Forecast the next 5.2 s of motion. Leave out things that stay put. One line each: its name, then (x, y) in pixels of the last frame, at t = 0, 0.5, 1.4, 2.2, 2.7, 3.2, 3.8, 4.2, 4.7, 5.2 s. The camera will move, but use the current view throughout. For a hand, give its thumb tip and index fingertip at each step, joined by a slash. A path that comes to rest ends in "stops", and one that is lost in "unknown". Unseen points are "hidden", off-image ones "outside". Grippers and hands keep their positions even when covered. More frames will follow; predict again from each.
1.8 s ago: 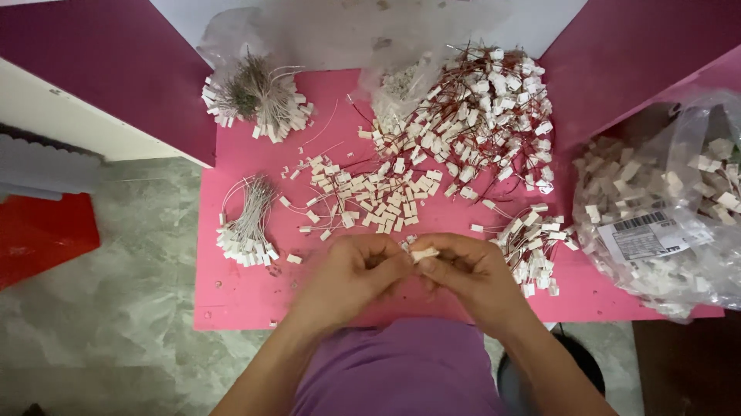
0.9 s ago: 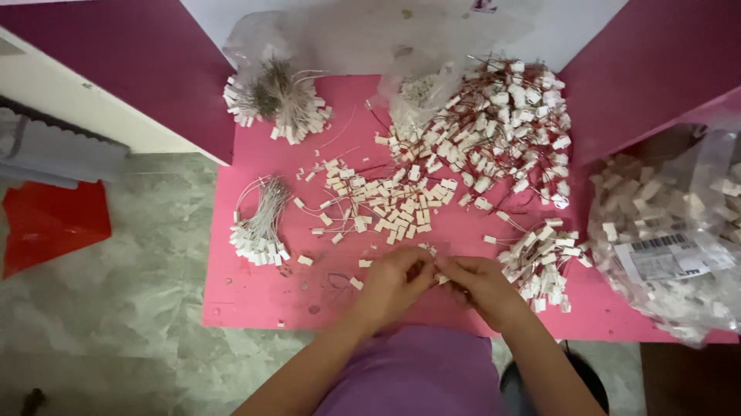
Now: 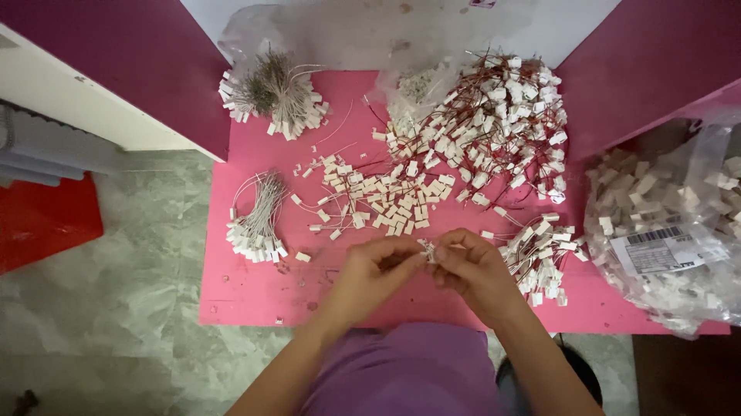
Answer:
white plug with red wires: hidden hidden (406, 294) (389, 313) (394, 313) (405, 286) (407, 287) (402, 273) (396, 297) hidden
small cream connector housing: (432, 258) (431, 255) (437, 268) (385, 274) (394, 283) (433, 244) (432, 255) (419, 251) (421, 252) (417, 245)
white connector with white wires: (344, 228) (344, 228) (339, 229) (370, 240) (377, 252) (371, 289) (378, 291) (358, 321) (350, 335) (348, 337)
left hand: (416, 262)/(422, 251) (421, 267)/(417, 252) (340, 238)/(333, 232) (359, 245)/(370, 249) (374, 235)/(382, 237) (397, 238)/(405, 244) (387, 249)/(410, 257) (392, 257)/(401, 264) (396, 269)/(398, 283) (405, 281)/(407, 293)
right hand: (443, 251)/(438, 250) (446, 247)/(443, 246) (445, 252)/(438, 253) (377, 258)/(370, 259) (383, 269)/(375, 269) (427, 223)/(413, 216) (424, 230)/(417, 230) (423, 233)/(412, 236) (427, 231)/(415, 237) (425, 231)/(419, 228)

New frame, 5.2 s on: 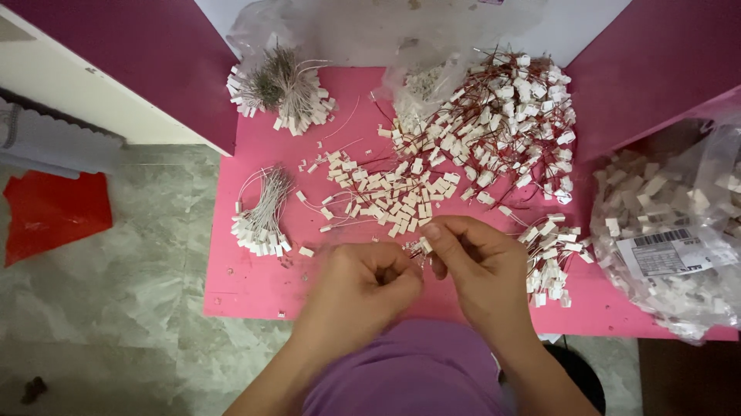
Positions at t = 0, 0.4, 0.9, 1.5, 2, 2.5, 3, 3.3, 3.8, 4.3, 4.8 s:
white plug with red wires: hidden hidden hidden hidden (431, 257) (435, 287) (417, 295) hidden hidden hidden hidden
small cream connector housing: (425, 245) (416, 255) (416, 253) (425, 251) (474, 243) (448, 267) (436, 267) (433, 254) (437, 251) (441, 268) (546, 235)
white connector with white wires: (356, 332) (354, 334) (359, 329) (371, 329) (420, 248) (413, 289) (406, 305) (387, 317) (386, 321) (384, 325) (501, 239)
left hand: (413, 280)/(414, 292) (403, 266)/(405, 282) (403, 263)/(407, 277) (418, 259)/(423, 267) (391, 235)/(387, 243) (407, 255)/(402, 251) (424, 255)/(426, 245) (420, 261)/(423, 246) (431, 261)/(429, 249) (436, 274)/(439, 264) (371, 200)/(361, 202)
right hand: (433, 231)/(427, 228) (422, 244)/(412, 238) (425, 244)/(417, 236) (431, 241)/(425, 236) (478, 231)/(470, 235) (451, 249)/(444, 258) (439, 250)/(433, 259) (439, 242)/(436, 245) (442, 237)/(447, 246) (449, 248)/(450, 257) (550, 231)/(560, 231)

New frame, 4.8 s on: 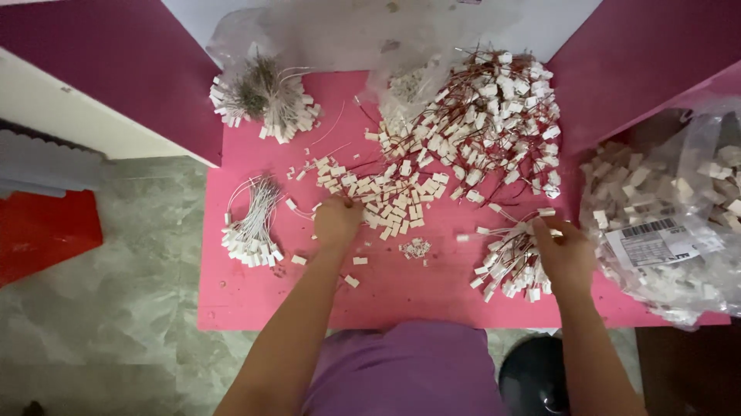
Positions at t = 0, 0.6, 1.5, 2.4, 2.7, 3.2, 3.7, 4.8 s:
white plug with red wires: hidden (366, 214) (383, 287) (360, 280) (360, 287) hidden hidden hidden
small cream connector housing: hidden hidden hidden (414, 239) (421, 247) (422, 243) (423, 244) (408, 255)
left hand: (358, 202)/(349, 206) (353, 200)/(359, 207) (386, 236)/(396, 233) (373, 248)/(371, 255) (380, 258)/(375, 263) (386, 269)/(383, 274) (392, 273)/(385, 278) (389, 264)/(384, 272)
right hand: (536, 224)/(546, 223) (414, 226)/(412, 218) (412, 232)/(400, 230) (428, 225)/(401, 212) (426, 256)/(411, 231) (423, 256)/(424, 213) (421, 256)/(423, 216) (409, 267)/(408, 236)

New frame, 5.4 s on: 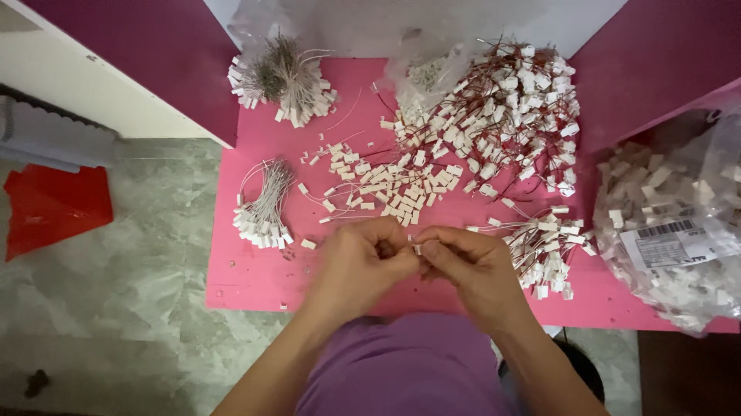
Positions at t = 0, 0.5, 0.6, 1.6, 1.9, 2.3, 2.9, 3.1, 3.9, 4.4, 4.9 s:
white plug with red wires: hidden (433, 255) (434, 274) (390, 278) (393, 282) (397, 288) (401, 294) (373, 309) (441, 332) (438, 290) (433, 320)
small cream connector housing: (418, 248) (472, 235) (468, 248) (436, 242) (441, 236) (433, 236) (423, 260) (388, 265) (409, 285) (454, 244) (447, 266)
white connector with white wires: (340, 217) (340, 217) (340, 217) (340, 217) (340, 217) (340, 217) (342, 217) (364, 224) (374, 233) (405, 224) (428, 254)
left hand: (407, 254)/(398, 260) (399, 237)/(402, 233) (407, 239)/(408, 231) (421, 234)/(426, 220) (431, 249)/(432, 229) (429, 249)/(430, 234) (334, 221)/(333, 216) (362, 229)/(363, 234) (359, 196)/(371, 193) (417, 236)/(424, 244) (420, 275)/(432, 275)
right hand: (432, 246)/(417, 241) (479, 232)/(471, 238) (472, 240)/(468, 246) (447, 230)/(437, 229) (454, 221)/(453, 231) (440, 224)/(441, 238) (420, 241)/(421, 254) (381, 247)/(375, 252) (384, 263)/(376, 276) (444, 213)/(431, 212) (429, 241)/(408, 236)

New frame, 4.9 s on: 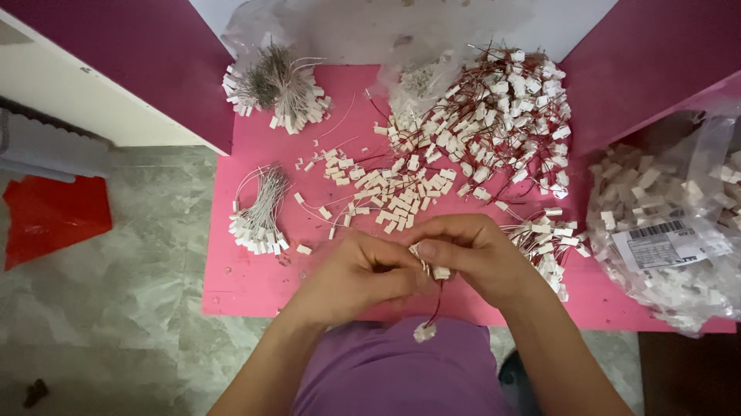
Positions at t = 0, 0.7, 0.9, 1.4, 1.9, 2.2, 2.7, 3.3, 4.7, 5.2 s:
white plug with red wires: (427, 327) (417, 324) (413, 308) (400, 297) (394, 304) hidden hidden hidden hidden hidden
small cream connector housing: (441, 273) (443, 264) (438, 267) (440, 264) (430, 262) (432, 252) (433, 250) hidden (420, 250) (440, 251)
white connector with white wires: (421, 261) (420, 248) (417, 252) (414, 245) (412, 246) (403, 257) (386, 277) hidden hidden (408, 262)
left hand: (414, 282)/(426, 282) (408, 264)/(417, 266) (408, 266)/(415, 271) (402, 250)/(409, 252) (394, 256)/(404, 258) (399, 270)/(402, 275) (407, 274)/(405, 280) (401, 268)/(404, 277) (408, 255)/(408, 264) (406, 247)/(413, 258)
right hand: (422, 248)/(402, 243) (437, 232)/(428, 244) (431, 240)/(418, 245) (437, 235)/(425, 231) (429, 235)/(415, 237) (438, 227)/(422, 229) (437, 226)/(421, 228) (422, 241)/(417, 226) (430, 239)/(420, 225) (450, 237)/(437, 235)

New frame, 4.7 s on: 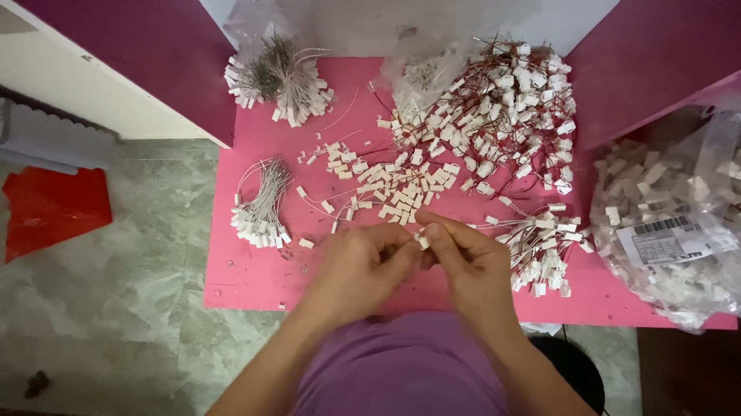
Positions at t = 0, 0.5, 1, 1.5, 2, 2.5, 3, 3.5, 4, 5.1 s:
white plug with red wires: hidden hidden (463, 282) (432, 291) hidden hidden hidden hidden hidden hidden
small cream connector housing: (423, 242) (442, 243) (483, 259) (458, 257) (454, 237) (449, 247) (541, 219) hidden hidden hidden
white connector with white wires: hidden (412, 252) (455, 268) (444, 262) (467, 244) (483, 231) (495, 222) (498, 216) (502, 206) (502, 206)
white plug with red wires: hidden hidden hidden hidden hidden hidden (397, 158) (403, 152) (371, 169) (392, 256)
left hand: (410, 246)/(410, 256) (408, 238)/(415, 250) (425, 262)/(436, 248) (452, 239)/(456, 227) (441, 249)/(449, 228) (442, 256)/(448, 235) (348, 221)/(345, 216) (405, 176)/(404, 173) (385, 152)/(392, 141) (392, 204)/(402, 207)
right hand: (432, 230)/(422, 217) (452, 229)/(440, 227) (487, 246)/(477, 250) (463, 240)/(451, 242) (465, 226)/(465, 229) (460, 234)/(456, 238) (548, 227)/(548, 233) (480, 199)/(480, 189) (433, 198)/(423, 197) (413, 240)/(403, 243)

